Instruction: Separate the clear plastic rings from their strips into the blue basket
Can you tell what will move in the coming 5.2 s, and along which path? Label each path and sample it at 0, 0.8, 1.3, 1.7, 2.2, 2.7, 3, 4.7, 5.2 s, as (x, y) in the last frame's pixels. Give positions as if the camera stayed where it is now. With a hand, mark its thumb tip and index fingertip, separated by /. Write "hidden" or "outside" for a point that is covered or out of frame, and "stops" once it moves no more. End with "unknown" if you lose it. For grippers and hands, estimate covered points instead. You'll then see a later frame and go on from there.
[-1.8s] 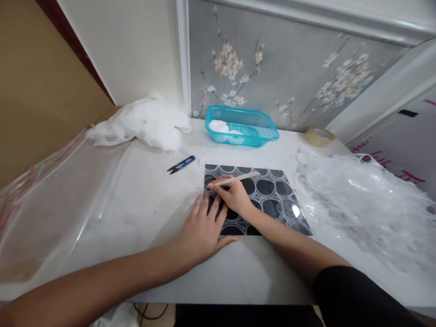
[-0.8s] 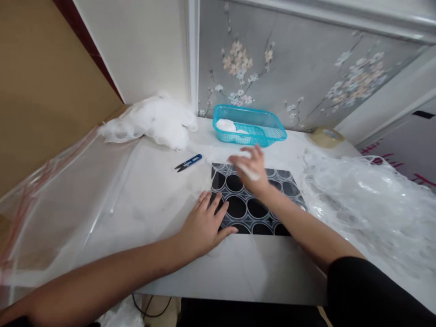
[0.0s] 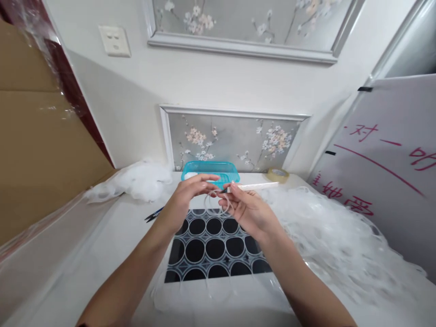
white craft knife: (252, 187) (257, 218) (300, 228) (270, 226) (264, 226) (328, 231) (349, 212) (333, 218) (331, 241)
clear plastic ring sheet: (215, 243) (215, 243) (215, 243) (215, 243) (215, 243) (215, 243) (215, 243) (222, 226) (219, 225)
stack of clear plastic rings: (217, 203) (207, 215) (222, 220) (207, 207) (202, 203) (199, 181) (203, 165) (195, 178) (195, 178)
left hand: (208, 185)/(221, 181) (210, 205)/(209, 203) (227, 245)/(218, 225) (211, 204)/(212, 207) (203, 182)/(210, 185) (200, 171)/(208, 176) (214, 164)/(209, 167) (154, 272)/(158, 283) (130, 258)/(152, 249)
right hand: (230, 184)/(223, 190) (226, 262)/(217, 259) (286, 280)/(264, 273) (240, 278)/(229, 277) (233, 272)/(224, 270) (274, 281)/(260, 274) (282, 244)/(273, 236) (318, 257)/(319, 264) unknown

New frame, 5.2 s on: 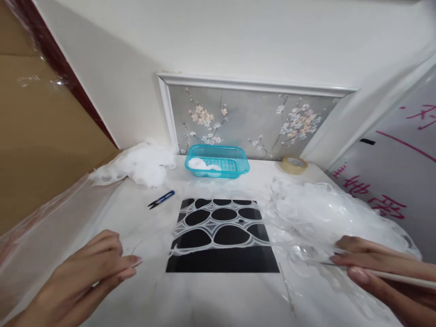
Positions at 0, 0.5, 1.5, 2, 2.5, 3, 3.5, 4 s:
white craft knife: (362, 269) (352, 298) (272, 208) (279, 222) (278, 259) (205, 211) (208, 212) (207, 215)
clear plastic ring sheet: (222, 227) (223, 250) (222, 244) (222, 240) (215, 253) (210, 248) stops

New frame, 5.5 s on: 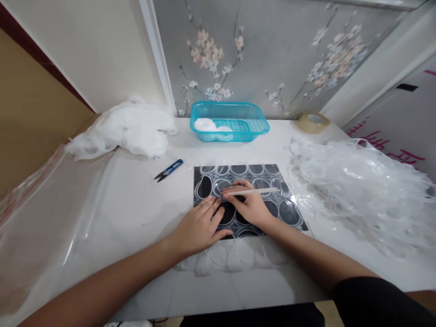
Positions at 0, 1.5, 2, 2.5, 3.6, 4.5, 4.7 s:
white craft knife: (249, 192) (237, 189) (239, 189) (244, 188) (278, 189) (263, 214) (353, 161)
clear plastic ring sheet: (241, 218) (241, 218) (241, 218) (241, 218) (242, 216) (246, 215) (253, 211)
bunch of clear plastic rings: (222, 188) (223, 181) (224, 180) (226, 182) (243, 188) (246, 186) (265, 184)
right hand: (226, 195)/(221, 195) (222, 190)/(218, 190) (223, 190)/(219, 189) (225, 191)/(221, 191) (252, 182)/(246, 182) (253, 190)/(244, 188) (298, 157)/(290, 152)

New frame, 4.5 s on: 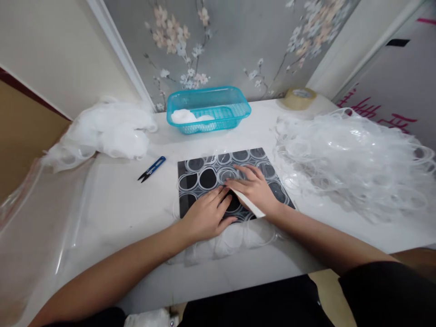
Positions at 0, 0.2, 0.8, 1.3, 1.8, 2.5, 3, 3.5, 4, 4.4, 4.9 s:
white craft knife: (247, 202) (326, 137) (301, 168) (276, 174) (329, 153) (287, 165) outside (340, 221) (401, 256) (380, 257) outside
clear plastic ring sheet: (230, 205) (237, 201) (240, 193) (240, 198) (240, 201) (241, 201) (239, 206) (275, 250) (287, 289) (301, 312) (302, 316)
bunch of clear plastic rings: (228, 176) (246, 172) (250, 169) (248, 171) (265, 170) (265, 170) (269, 172) (274, 206) (284, 215) (294, 217) (300, 207)
left hand: (238, 219)/(231, 195) (236, 220)/(230, 196) (258, 217)/(250, 193) (255, 215)/(249, 192) (254, 216)/(248, 193) (271, 210)/(263, 185) (268, 207)/(262, 185) (297, 228)/(286, 201) (330, 245)/(300, 189) (328, 246)/(312, 207) (332, 247)/(302, 199)
right hand: (235, 180)/(227, 179) (274, 140)/(266, 136) (269, 162)/(262, 160) (252, 177)/(245, 176) (297, 147)/(288, 144) (268, 169)/(263, 170) (377, 120)/(344, 117) (313, 229)/(289, 214) (370, 255)/(339, 238) (329, 248)/(310, 235) (430, 206)/(388, 192)

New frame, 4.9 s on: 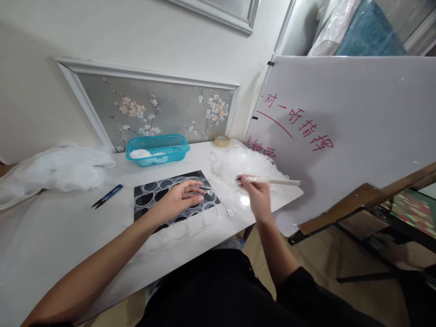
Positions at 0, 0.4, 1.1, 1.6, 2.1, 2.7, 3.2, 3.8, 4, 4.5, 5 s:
white craft knife: (269, 181) (253, 156) (215, 176) (216, 175) (212, 173) (207, 167) (208, 173) (210, 176) (212, 176) (212, 172) (209, 171)
clear plastic ring sheet: (177, 207) (170, 206) (178, 212) (178, 211) (177, 209) (174, 214) (174, 218) (181, 220) (182, 219) (180, 220) (178, 212)
left hand: (205, 197)/(204, 187) (201, 210)/(201, 200) (205, 220)/(202, 201) (205, 215)/(198, 206) (200, 211)/(201, 203) (128, 183)/(130, 187) (136, 184)/(133, 183) (140, 192)/(139, 189) (141, 191)/(140, 189) (136, 191)/(137, 188) (150, 189)/(152, 183)
right hand: (242, 178)/(237, 178) (242, 161)/(240, 163) (203, 181)/(204, 183) (204, 185)/(205, 187) (206, 182)/(208, 183) (199, 169)/(198, 173) (197, 175)/(196, 178) (197, 183)/(198, 186) (198, 184)/(199, 185) (200, 179)/(208, 171) (197, 180)/(198, 183)

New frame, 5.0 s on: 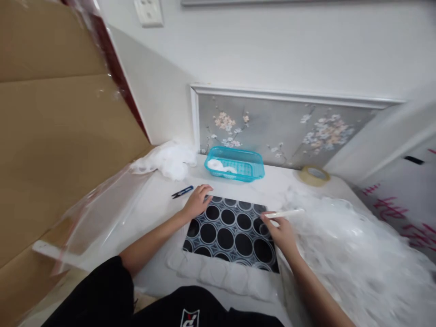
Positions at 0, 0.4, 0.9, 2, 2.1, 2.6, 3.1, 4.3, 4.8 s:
white craft knife: (282, 214) (283, 222) (275, 235) (266, 222) (265, 222) (250, 243) (250, 219) (232, 217) (231, 219)
left hand: (213, 200)/(216, 194) (255, 266)/(260, 242) (254, 262)/(261, 241) (240, 264)/(242, 238) (240, 263)/(243, 238) (241, 263)/(244, 237) (229, 261)/(232, 234) (221, 256)/(219, 232) (219, 256)/(218, 231)
right hand: (262, 217)/(261, 218) (263, 224)/(261, 227) (263, 232)/(258, 230) (247, 221)/(245, 223) (246, 222)/(244, 223) (246, 229)/(241, 227) (235, 217)/(231, 220) (214, 218)/(212, 220) (214, 219)/(212, 220)

